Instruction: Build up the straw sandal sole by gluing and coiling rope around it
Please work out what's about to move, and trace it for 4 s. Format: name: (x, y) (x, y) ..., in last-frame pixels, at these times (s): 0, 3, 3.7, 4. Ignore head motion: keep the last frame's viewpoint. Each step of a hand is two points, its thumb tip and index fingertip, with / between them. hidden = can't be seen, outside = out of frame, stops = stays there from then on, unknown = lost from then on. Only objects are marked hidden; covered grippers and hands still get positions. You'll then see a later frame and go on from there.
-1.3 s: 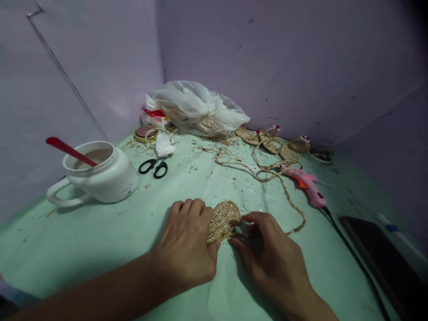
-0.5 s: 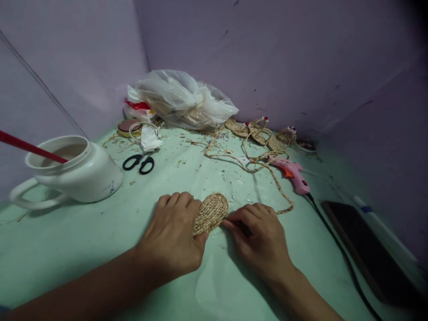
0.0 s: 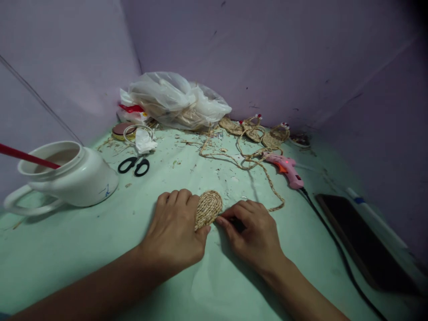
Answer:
woven straw sandal sole: (201, 216) (193, 218) (199, 229) (193, 230)
left hand: (207, 225)/(201, 209) (185, 238)/(189, 215) (201, 219)/(201, 219) (202, 218)/(199, 218)
right hand: (221, 216)/(224, 222) (258, 176)/(253, 170) (225, 214)/(218, 194) (221, 213)/(215, 193)

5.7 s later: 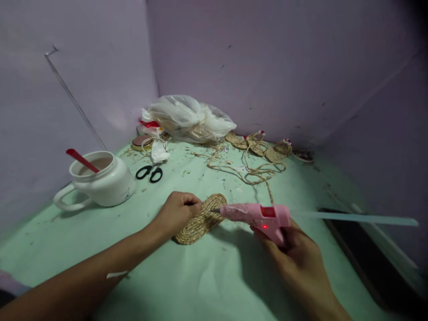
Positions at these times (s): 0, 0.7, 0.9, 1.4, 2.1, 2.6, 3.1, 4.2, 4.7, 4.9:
pink hot glue gun: (262, 218) (284, 206) (268, 212) (254, 216) (255, 217) (257, 217) (259, 217) (246, 221) (244, 222) (242, 223)
right hand: (256, 230)/(257, 226) (273, 231)/(267, 223) (266, 229)/(258, 229) (256, 236)/(249, 229) (257, 237)/(263, 250) (259, 236)/(255, 230) (259, 237)/(255, 230) (252, 242)/(255, 248) (249, 243)/(255, 252) (248, 244)/(259, 259)

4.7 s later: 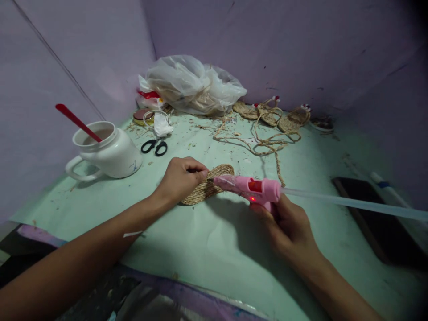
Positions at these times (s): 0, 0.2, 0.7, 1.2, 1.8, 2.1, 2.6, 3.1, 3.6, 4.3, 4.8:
woven straw sandal sole: (206, 185) (206, 186) (207, 189) (208, 186) (212, 189) (210, 189) (212, 189) (214, 187) (212, 189) (214, 188) (217, 190)
pink hot glue gun: (251, 188) (250, 190) (250, 194) (261, 189) (296, 164) (310, 154) stops
left hand: (207, 175)/(209, 178) (207, 174)/(208, 177) (209, 176)/(209, 178) (208, 177)/(210, 179) (210, 173)/(207, 184) (218, 203)/(210, 183) (211, 198)/(213, 190) (214, 198)/(212, 189) (211, 196)/(212, 187) (209, 198)/(212, 188) (216, 199)/(220, 187)
right hand: (257, 207)/(262, 214) (255, 208)/(265, 220) (255, 211)/(246, 201) (264, 207)/(267, 215) unknown

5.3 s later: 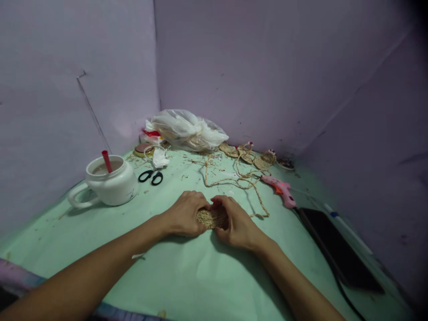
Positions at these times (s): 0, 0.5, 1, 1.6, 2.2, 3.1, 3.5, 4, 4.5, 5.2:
right hand: (221, 228)/(213, 203) (214, 227)/(211, 207) (217, 227)/(212, 208) (217, 225)/(214, 211) (215, 226)/(206, 224) (216, 223)/(208, 221) (216, 222)/(208, 222) (216, 221)/(211, 219) (218, 222)/(212, 224) (217, 222)/(212, 224)

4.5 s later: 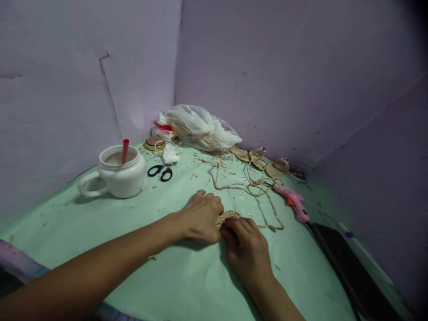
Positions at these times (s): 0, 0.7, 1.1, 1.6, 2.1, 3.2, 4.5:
woven straw sandal sole: (219, 220) (219, 220) (218, 219) (218, 221) (222, 222) (219, 222) (232, 201)
braided straw rope: (262, 189) (262, 189) (261, 189) (267, 190) (281, 193) (292, 190) (292, 190)
left hand: (216, 232)/(220, 222) (216, 231)/(220, 221) (216, 230)/(220, 218) (216, 231)/(220, 218) (218, 231)/(222, 217) (203, 228)/(208, 218) (236, 217)/(229, 216)
right hand: (229, 230)/(223, 231) (228, 229)/(222, 230) (228, 227)/(219, 226) (230, 229)/(226, 227) (249, 228)/(247, 226) (237, 236)/(241, 205) (251, 225)/(251, 212)

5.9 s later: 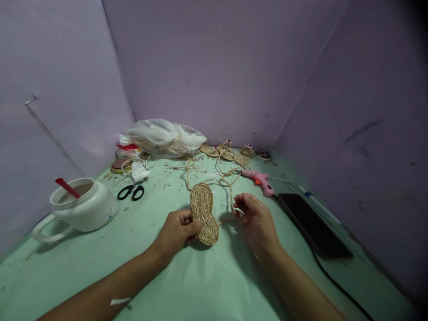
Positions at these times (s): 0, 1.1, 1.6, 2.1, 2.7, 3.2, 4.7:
woven straw sandal sole: (203, 214) (208, 220) (208, 220) (209, 221) (210, 222) (210, 223) (212, 226)
left hand: (207, 223)/(200, 229) (213, 231)/(209, 228) (213, 232)/(210, 229) (214, 233)/(212, 228) (213, 234)/(211, 231) (213, 234)/(208, 232) (211, 234)/(208, 234)
right hand: (241, 193)/(241, 201) (217, 215)/(217, 204) (217, 216)/(220, 203) (216, 213)/(220, 203) (217, 216)/(220, 203) (215, 216)/(220, 203) (213, 216)/(218, 200)

